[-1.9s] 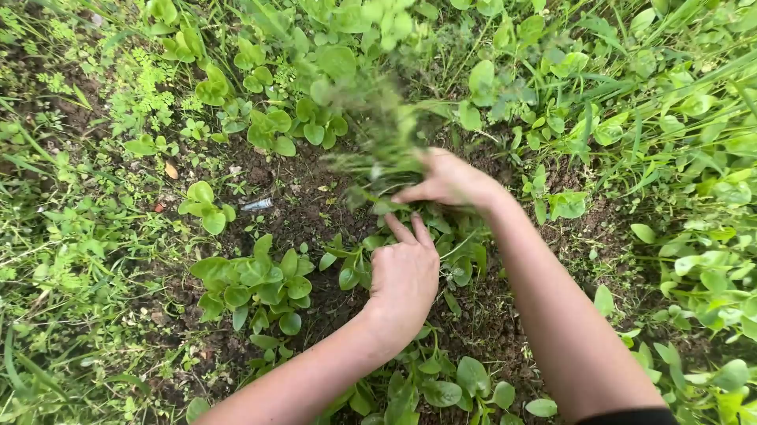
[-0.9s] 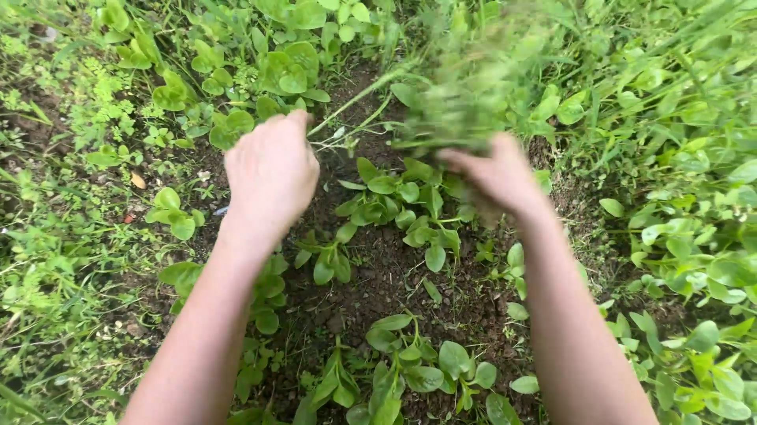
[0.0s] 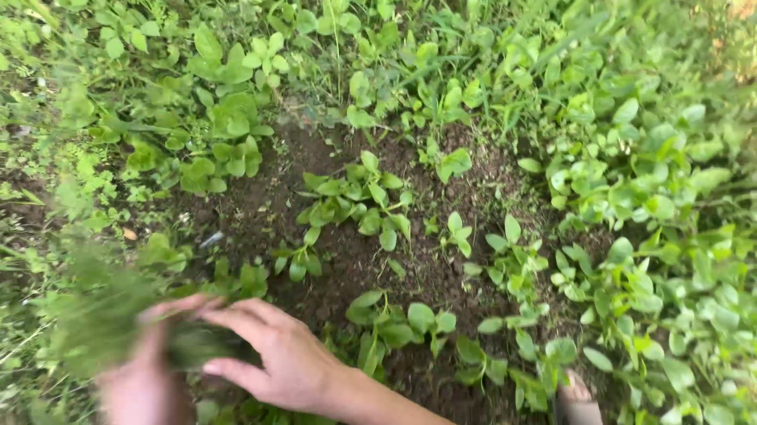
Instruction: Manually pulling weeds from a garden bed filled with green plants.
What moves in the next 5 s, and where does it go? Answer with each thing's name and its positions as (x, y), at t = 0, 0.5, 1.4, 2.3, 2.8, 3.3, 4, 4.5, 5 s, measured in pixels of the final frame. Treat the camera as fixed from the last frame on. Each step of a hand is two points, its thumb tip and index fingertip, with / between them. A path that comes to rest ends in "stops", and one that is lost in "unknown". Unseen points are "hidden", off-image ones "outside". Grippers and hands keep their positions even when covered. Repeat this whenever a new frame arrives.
small wisp of grass: hidden hidden hidden (382, 248) (355, 276) hidden hidden hidden hidden
left hand: (162, 312)/(197, 303) outside (444, 259)/(442, 243) (414, 262)/(414, 266) (332, 274)/(327, 274) (270, 271)/(276, 261) (461, 383)/(454, 338) (444, 407)/(429, 352) (453, 415)/(451, 341)
right hand: (218, 362)/(208, 317) (405, 285)/(402, 254) (468, 272)/(466, 269) (478, 266)/(477, 266) (402, 294)/(398, 272) (383, 329)/(374, 320) (498, 269)/(490, 259) (498, 261)/(478, 255) unknown

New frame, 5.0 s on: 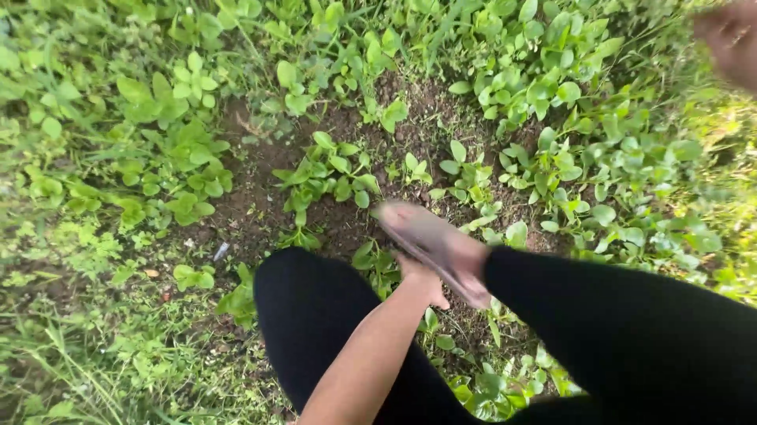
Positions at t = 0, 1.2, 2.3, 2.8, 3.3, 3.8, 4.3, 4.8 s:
bunch of long grass weeds: hidden (428, 9) (455, 7) (450, 45) (471, 29) (456, 42) outside (432, 13)
left hand: (450, 310)/(437, 261) (392, 138)/(390, 124) (425, 76)/(425, 70) (417, 105)/(417, 99) (422, 122)/(423, 108) (418, 107)/(419, 103) (414, 113)/(416, 109) (410, 112)/(413, 110)

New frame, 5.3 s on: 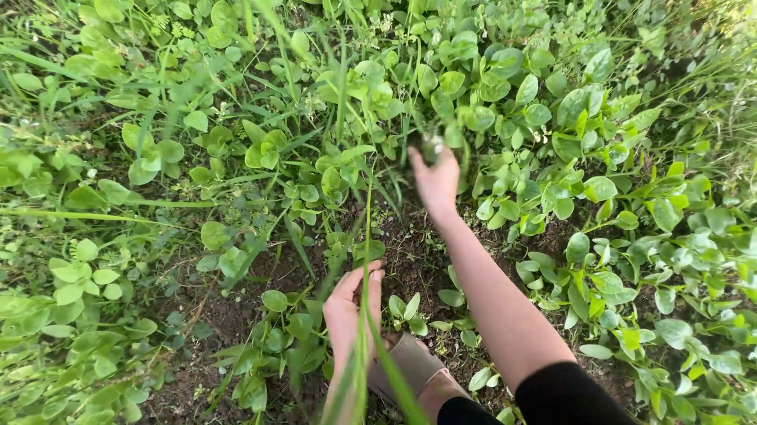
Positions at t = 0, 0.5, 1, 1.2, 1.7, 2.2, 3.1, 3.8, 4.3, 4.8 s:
bunch of long grass weeds: (420, 136) (396, 141) (381, 146) (355, 122) (430, 130) (507, 194) (347, 91) (319, 75) (432, 127) (360, 133)
left hand: (379, 277)/(379, 264) (380, 276)/(385, 264) (370, 270)/(375, 257) (371, 270)/(377, 258) (376, 268)/(382, 256) (361, 207)/(367, 180) (335, 217)/(324, 185) (345, 230)/(325, 191) (349, 251)/(336, 220) (360, 313)/(340, 283)
right hand: (418, 145)/(420, 142) (405, 149)/(407, 146) (396, 159)/(392, 152) (380, 167)/(373, 158) (392, 149)/(378, 158) (446, 196)/(439, 206) (336, 127)/(327, 153) (324, 119)/(335, 116) (409, 159)/(399, 166) (350, 191)/(348, 178)

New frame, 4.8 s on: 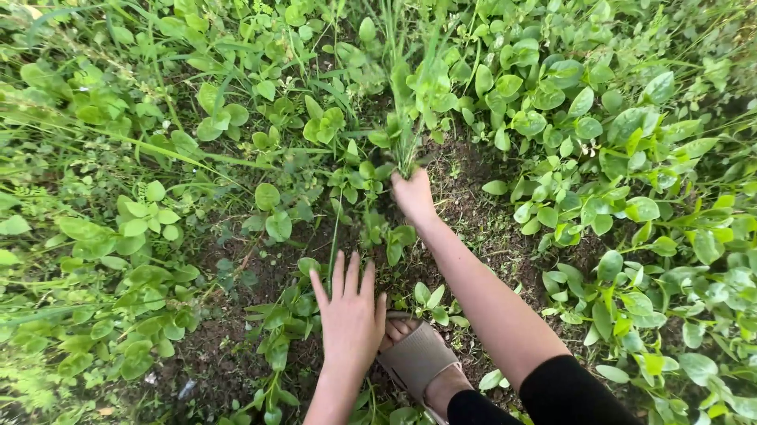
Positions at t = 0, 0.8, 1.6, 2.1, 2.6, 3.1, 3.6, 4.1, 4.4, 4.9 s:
bunch of long grass weeds: (408, 124) (489, 153) (411, 156) (453, 158) (383, 147) (377, 123) (340, 102) (386, 102) (412, 103) (464, 81)
left hand: (386, 293)/(371, 262) (381, 297)/(371, 276) (375, 310)/(365, 288) (376, 311)/(365, 290) (383, 307)/(372, 286) (379, 309)/(366, 288) (379, 306)/(368, 286) (369, 303)/(359, 282) (355, 304)/(345, 282) (361, 301)/(352, 278)
right hand: (391, 178)/(389, 166) (447, 171)/(452, 172) (387, 206)/(387, 199) (407, 177)/(409, 179) (389, 191)/(379, 189) (389, 167)/(375, 164) (365, 161)/(350, 133) (349, 138)/(362, 144) (357, 142)/(382, 160) (426, 104)/(431, 92)

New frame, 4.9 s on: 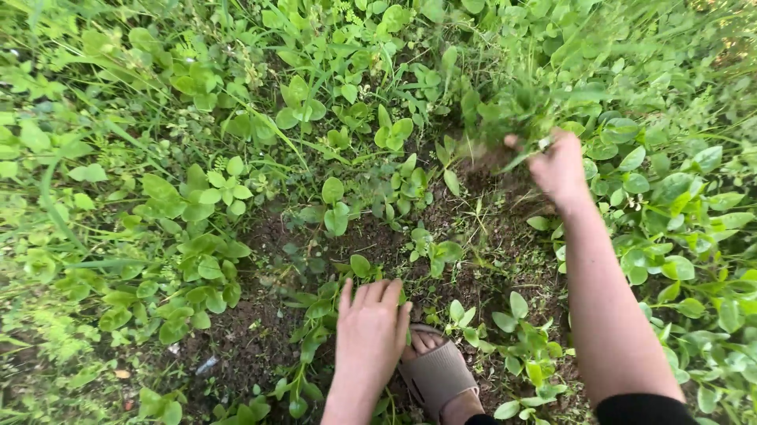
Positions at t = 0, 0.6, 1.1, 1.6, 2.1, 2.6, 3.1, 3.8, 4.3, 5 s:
bunch of long grass weeds: (515, 118) outside (37, 406) stops
bunch of wiry small-leaved weeds: hidden hidden (334, 186) (334, 186) (334, 186) (324, 168) (280, 135) (352, 134) (287, 160) (321, 169)
left hand: (409, 305)/(402, 282) (411, 375)/(401, 358) (351, 297)/(349, 288) (313, 244)/(310, 206) (329, 241)/(311, 205) (337, 243)/(314, 221) (342, 252)/(320, 234) (345, 254)/(316, 229) (369, 271)/(330, 245) (339, 237)/(312, 222)
right hand: (513, 133)/(517, 122) outside (333, 284)/(327, 269) (377, 177)/(383, 137) (354, 190)/(345, 188) (332, 201)/(316, 164) (311, 141)/(320, 168) (328, 182)/(340, 166) (294, 198)/(288, 191) (351, 207)/(341, 188)

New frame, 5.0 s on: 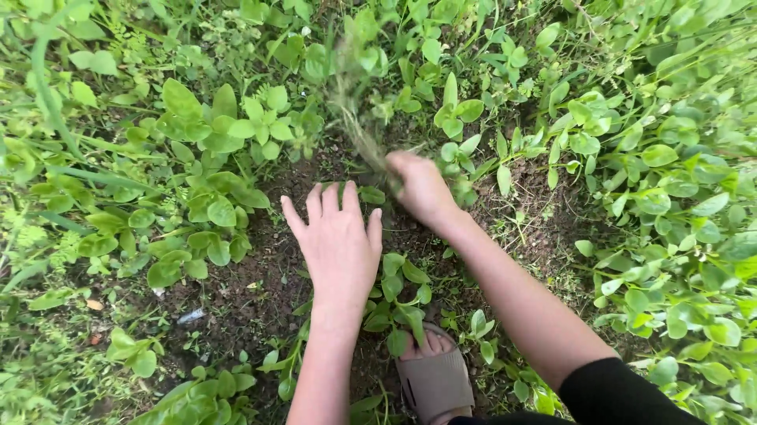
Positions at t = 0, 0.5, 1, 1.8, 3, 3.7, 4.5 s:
bunch of wiry small-leaved weeds: (361, 130) (347, 140) (359, 156) (312, 190) (362, 54) (367, 82) (380, 78)
left hand: (377, 214)/(349, 189) (367, 214)/(343, 193) (357, 219)/(334, 200) (314, 225)/(291, 214) (319, 202)/(295, 193) (301, 214)/(294, 210) (217, 225)/(221, 222)
right hand: (390, 182)/(383, 158) (411, 172)/(380, 150) (422, 192)/(406, 190) (369, 205)/(349, 206) (326, 115)/(334, 108) (324, 149)/(320, 141) (313, 131)/(321, 133)

